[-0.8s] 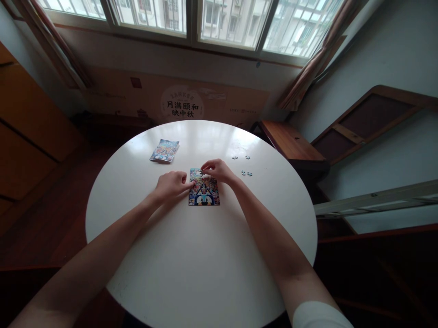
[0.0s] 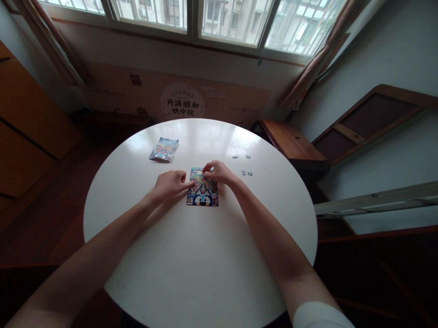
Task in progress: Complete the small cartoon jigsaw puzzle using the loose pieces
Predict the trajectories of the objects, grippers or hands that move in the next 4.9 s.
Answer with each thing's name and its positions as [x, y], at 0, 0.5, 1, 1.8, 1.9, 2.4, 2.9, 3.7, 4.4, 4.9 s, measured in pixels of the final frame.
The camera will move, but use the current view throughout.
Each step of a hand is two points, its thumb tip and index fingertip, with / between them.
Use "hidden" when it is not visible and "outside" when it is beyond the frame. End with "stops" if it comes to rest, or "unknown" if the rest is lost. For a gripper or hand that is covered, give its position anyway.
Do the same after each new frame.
small jigsaw piece: [235, 157] [235, 157] [234, 157] [214, 169] [208, 173] [208, 174] hidden hidden hidden hidden
small jigsaw piece: [249, 173] [249, 173] [249, 173] [249, 173] [249, 173] [249, 173] [249, 173] [249, 173] [250, 173] [239, 165]
right hand: [205, 175]/[202, 173] [212, 168]/[208, 166] [238, 160]/[233, 156] [215, 169]/[216, 168] [210, 172]/[210, 172] [210, 176]/[210, 175] [214, 174]/[213, 173] [250, 176]/[251, 172] [248, 177]/[249, 171] [236, 167]/[237, 165]

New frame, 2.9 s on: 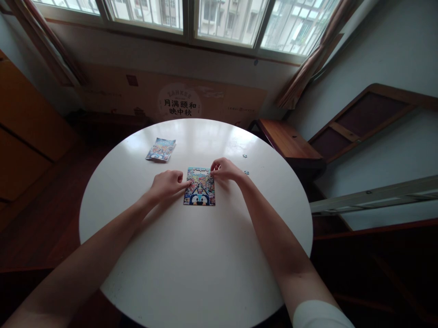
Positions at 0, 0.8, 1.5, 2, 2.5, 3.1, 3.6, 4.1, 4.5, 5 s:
small jigsaw piece: [246, 172] [246, 172] [246, 172] [236, 164] [216, 166] [194, 170] stops
left hand: [193, 182]/[178, 185] [192, 182]/[179, 186] [192, 183]/[178, 186] [192, 183]/[178, 186] [193, 183]/[179, 185] [192, 182]/[188, 172] stops
right hand: [211, 174]/[210, 173] [247, 175]/[248, 171] [244, 176]/[245, 170] [233, 166]/[234, 164] [214, 166]/[215, 164] [198, 170]/[193, 169] [197, 170]/[193, 168] [198, 168]/[194, 167] [197, 170]/[195, 170] [197, 168]/[197, 168]

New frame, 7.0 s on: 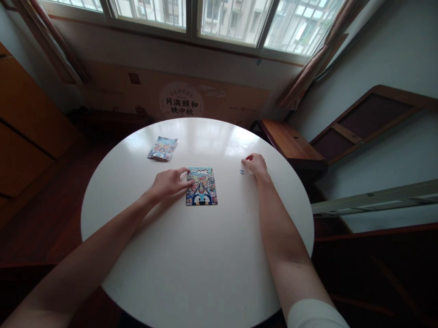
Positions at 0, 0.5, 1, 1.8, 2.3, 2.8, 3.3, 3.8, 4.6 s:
small jigsaw piece: [243, 161] [209, 164] [205, 168] [210, 165] [208, 167] [204, 169] [204, 170] stops
right hand: [242, 161]/[245, 161] [209, 165]/[210, 164] [206, 170]/[204, 168] [212, 166]/[211, 164] [209, 168]/[206, 166] [206, 171]/[201, 169] [205, 169]/[199, 165] [208, 171]/[201, 169] [210, 175]/[207, 173]

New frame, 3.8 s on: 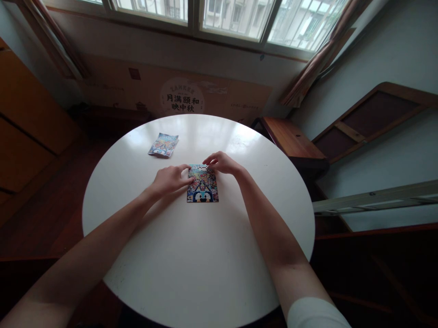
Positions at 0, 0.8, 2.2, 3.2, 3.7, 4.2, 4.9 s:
small jigsaw piece: [243, 169] [243, 169] [243, 169] [243, 169] [243, 169] [242, 170] [202, 167]
right hand: [209, 168]/[202, 166] [211, 172]/[208, 170] [207, 168]/[204, 167] [215, 164]/[213, 164] [221, 158]/[221, 158] [241, 171]/[246, 169] [202, 167]/[202, 167]

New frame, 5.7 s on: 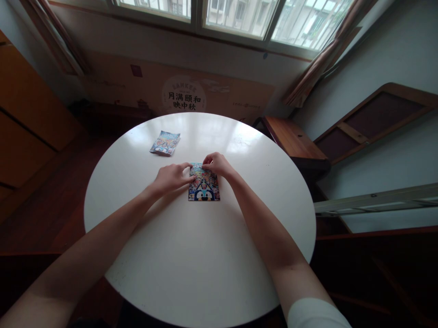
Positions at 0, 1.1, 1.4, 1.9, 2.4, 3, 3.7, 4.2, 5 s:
small cartoon jigsaw puzzle: [204, 182] [204, 182] [204, 182] [204, 182] [204, 182] [204, 182] [226, 164] [246, 156] [248, 157]
printed puzzle packet: [165, 143] [165, 143] [165, 143] [165, 143] [165, 143] [165, 143] [165, 143] [165, 144] [194, 163]
left hand: [196, 177]/[192, 168] [197, 177]/[191, 168] [196, 178]/[192, 167] [193, 172]/[190, 164] [182, 170]/[176, 175] [183, 170]/[177, 174] [183, 169]/[177, 173] [173, 156]/[166, 142] [196, 165]/[191, 168]
right hand: [203, 167]/[202, 166] [206, 167]/[207, 166] [213, 152]/[213, 155] [225, 178]/[217, 176] [232, 177]/[225, 176] [202, 179]/[205, 168] [213, 165]/[215, 154] [235, 158]/[236, 148] [198, 161]/[206, 158]

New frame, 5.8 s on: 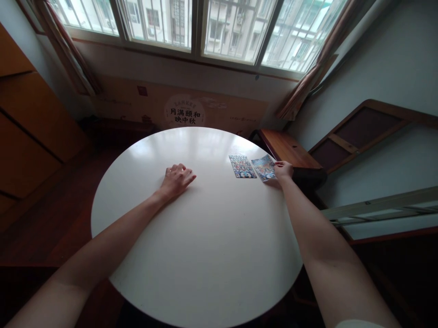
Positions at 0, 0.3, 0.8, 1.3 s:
right hand: [269, 158]/[268, 160] [256, 160]/[257, 159] [207, 180]/[211, 166] unknown

